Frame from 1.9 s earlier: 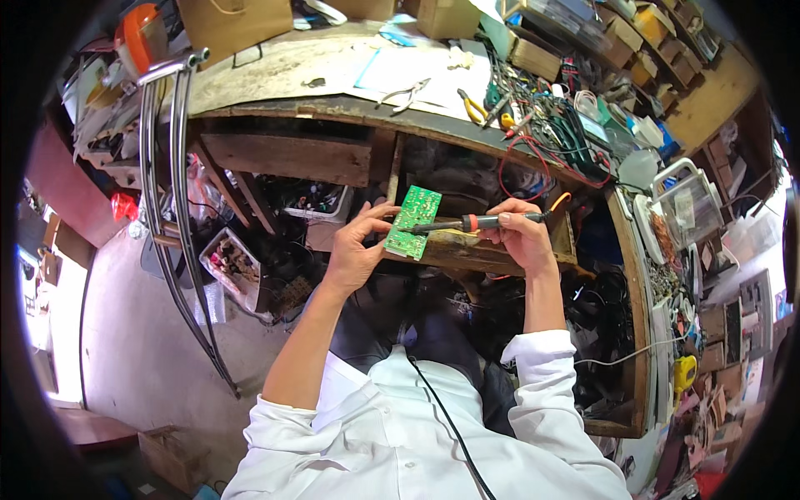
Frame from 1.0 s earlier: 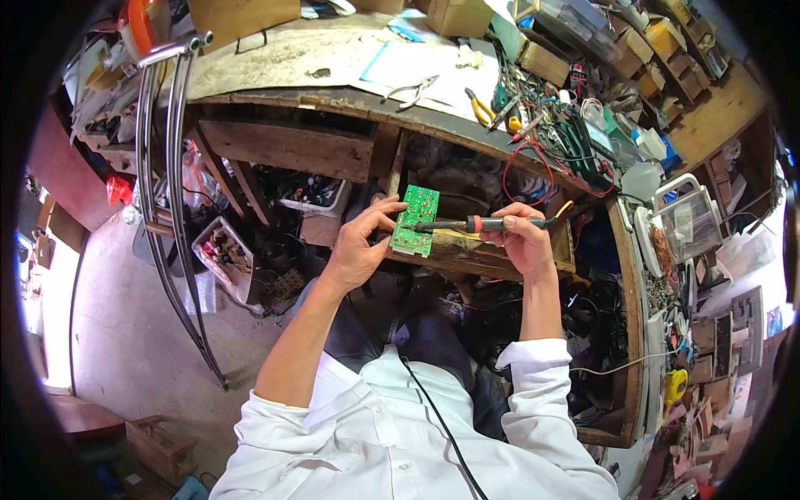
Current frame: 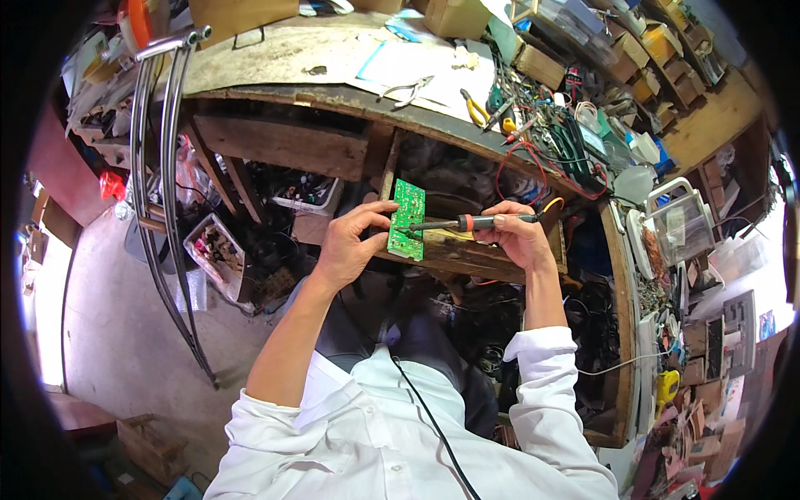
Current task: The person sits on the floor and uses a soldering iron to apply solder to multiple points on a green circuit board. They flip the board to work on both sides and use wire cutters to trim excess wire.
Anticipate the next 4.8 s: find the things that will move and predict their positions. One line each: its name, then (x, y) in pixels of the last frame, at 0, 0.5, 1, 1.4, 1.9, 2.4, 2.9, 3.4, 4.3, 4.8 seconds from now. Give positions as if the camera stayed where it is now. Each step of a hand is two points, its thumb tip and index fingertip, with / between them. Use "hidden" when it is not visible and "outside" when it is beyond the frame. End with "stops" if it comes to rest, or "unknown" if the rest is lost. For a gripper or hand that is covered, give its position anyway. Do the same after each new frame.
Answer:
green circuit board: (408, 220) (405, 219) (404, 221) (399, 225) (387, 231) (384, 254) (398, 258) (398, 270) (393, 280) (391, 284)
grey and red soldering iron: (465, 224) (465, 225) (463, 222) (468, 226) (484, 221) (472, 241) (466, 237) (466, 241) (466, 246) (465, 249)
left hand: (387, 238)/(389, 229) (386, 235)/(386, 224) (382, 236)/(384, 223) (384, 241)/(380, 227) (361, 228)/(367, 213) (345, 238)/(374, 230) (359, 234)/(388, 231) (366, 241)/(391, 239) (366, 245)/(391, 248) (364, 246)/(389, 253)
right hand: (499, 218)/(487, 212) (499, 221)/(487, 214) (496, 221)/(485, 213) (503, 223)/(491, 214) (516, 222)/(504, 212) (508, 242)/(496, 228) (501, 239)/(494, 227) (502, 244)/(493, 230) (501, 246)/(491, 232) (501, 251)/(491, 234)

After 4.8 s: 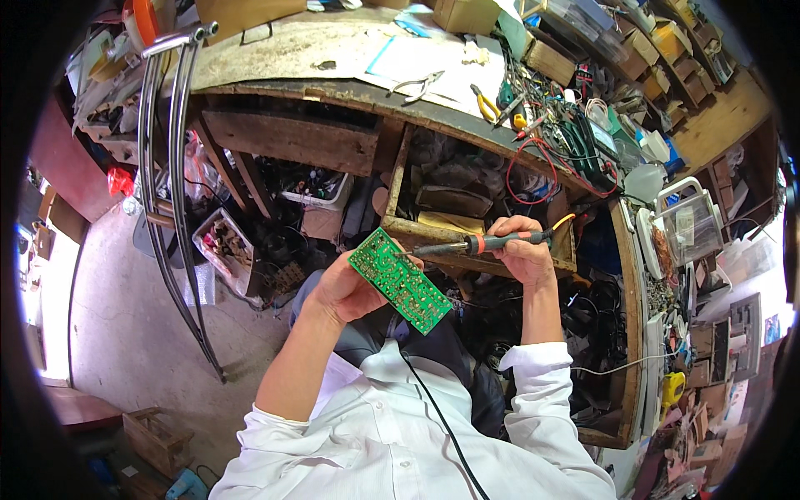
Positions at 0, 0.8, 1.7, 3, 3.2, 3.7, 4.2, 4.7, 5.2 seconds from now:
green circuit board: (401, 280) (399, 281) (401, 279) (379, 201) (381, 192) (369, 196) stops
grey and red soldering iron: (475, 245) (473, 245) (477, 244) (487, 224) (484, 220) (467, 214) (433, 240) (415, 249) (405, 261)
left hand: (374, 242)/(399, 249) (373, 240)/(399, 247) (372, 239)/(400, 246) (363, 171)/(378, 179) (369, 162)/(383, 171) (344, 164)/(368, 173) (338, 168)/(361, 172) stops
right hand: (512, 248)/(502, 230) (510, 248)/(500, 231) (513, 248)/(502, 231) (522, 231)/(510, 215) (519, 228)/(508, 212) (503, 225)/(497, 213) (449, 276)/(457, 253) (430, 288)/(436, 264) (411, 309)/(425, 283)

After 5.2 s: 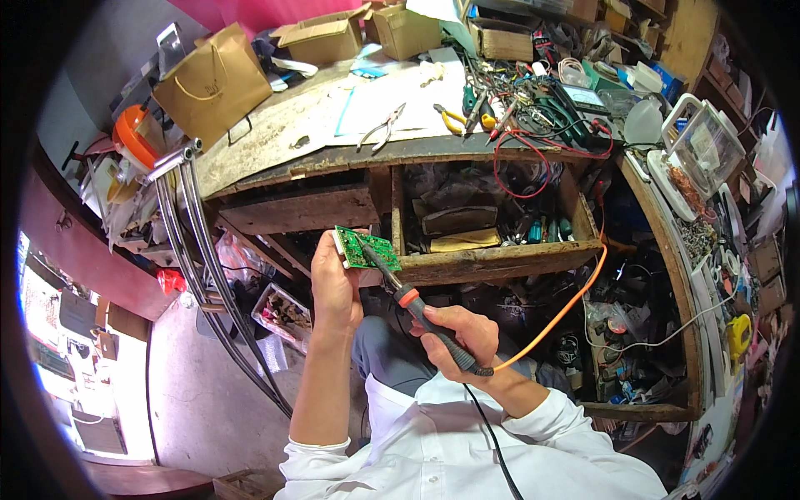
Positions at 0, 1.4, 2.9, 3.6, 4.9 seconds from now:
green circuit board: (368, 250) (376, 248) (363, 256) (361, 260) (359, 265)
left hand: (335, 235)/(355, 231) (342, 236)/(361, 234) (330, 244)/(357, 240) (329, 245)/(353, 241) (327, 252)/(350, 247)

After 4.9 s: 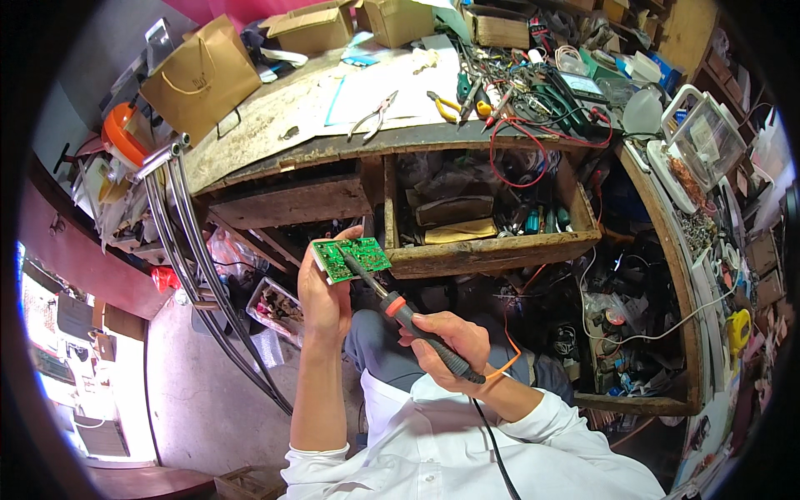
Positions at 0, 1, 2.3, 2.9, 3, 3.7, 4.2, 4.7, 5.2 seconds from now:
green circuit board: (351, 259) (352, 257) (357, 255) (358, 254) (358, 254) (425, 243) (449, 227) (460, 226) (442, 240)
grey and red soldering iron: (394, 305) (396, 304) (408, 295) (408, 296) (408, 297) (451, 209) (501, 186) (507, 198) (452, 217)
small dark capacitor: hidden hidden hidden hidden hidden (408, 242) (408, 243) (398, 253) (396, 261)
left hand: (318, 246)/(342, 240) (318, 243)/(343, 237) (331, 242)/(347, 238) (330, 241)/(348, 237) (330, 241)/(349, 237) (402, 243)/(408, 239) (407, 255)/(404, 239) (397, 263)/(392, 249) (394, 270)/(390, 257)
right hand: (417, 341)/(416, 318) (421, 340)/(419, 318) (433, 333)/(433, 306) (430, 335)/(432, 309) (433, 335)/(433, 310) (444, 258)/(460, 242) (493, 214)/(505, 206) (497, 229)/(509, 223) (458, 250)/(462, 242)

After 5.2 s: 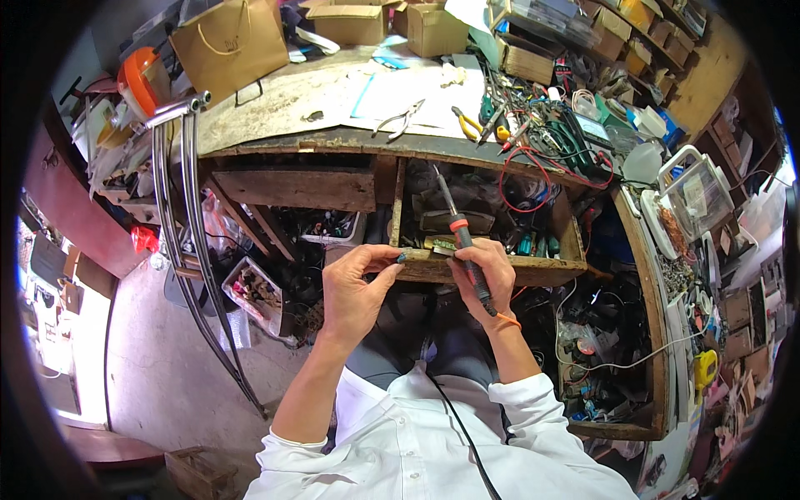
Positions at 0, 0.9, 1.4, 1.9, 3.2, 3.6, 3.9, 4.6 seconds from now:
grey and red soldering iron: (459, 226) (440, 232) (441, 232) hidden (440, 233) (442, 239) (446, 235) (461, 237)
small dark capacitor: (401, 259) (421, 280) (418, 281) (417, 280) (415, 283) (417, 286) (419, 283) hidden
left hand: (397, 267)/(396, 254) (416, 289)/(414, 274) (411, 287)/(410, 273) (410, 288)/(409, 272) (410, 290)/(411, 272) (412, 294)/(412, 277) (413, 290)/(412, 274) (415, 285)/(413, 273)
right hand: (458, 258)/(466, 251) (428, 287)/(446, 267) (427, 287)/(445, 268) unknown

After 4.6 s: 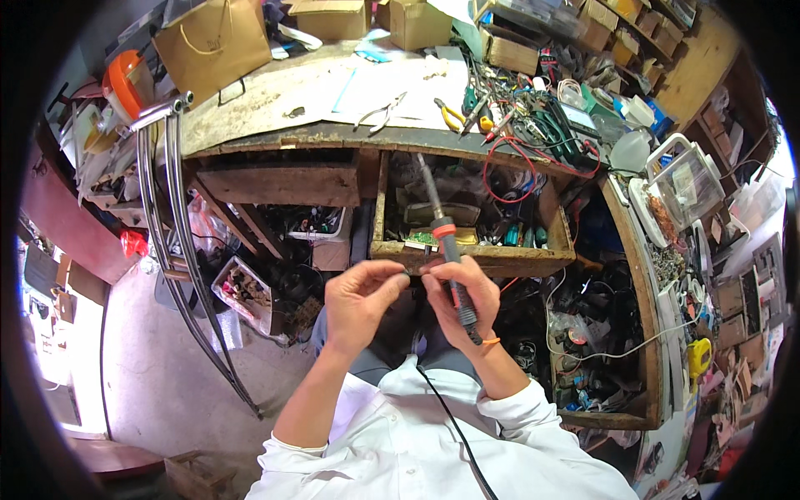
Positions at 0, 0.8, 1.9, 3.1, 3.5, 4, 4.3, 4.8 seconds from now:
green circuit board: (424, 241) (424, 241) (407, 246) (375, 242) stops
grey and red soldering iron: (444, 229) (475, 224) (466, 212) (440, 251) (446, 296) (428, 308) (424, 307) (417, 319)
left hand: (399, 279)/(397, 266) (410, 236)/(409, 217) (375, 237)/(364, 218) (353, 260)/(357, 248) (358, 276)/(359, 259) (357, 273)/(361, 255) (357, 269)/(362, 256) (362, 271)/(366, 260)
right hand: (431, 278)/(438, 266) (465, 267)/(465, 259) (449, 261)/(456, 253) (431, 307)/(442, 278) (472, 326)/(468, 302) (450, 330)/(450, 311) (445, 333)/(445, 313) (432, 349)/(433, 332)

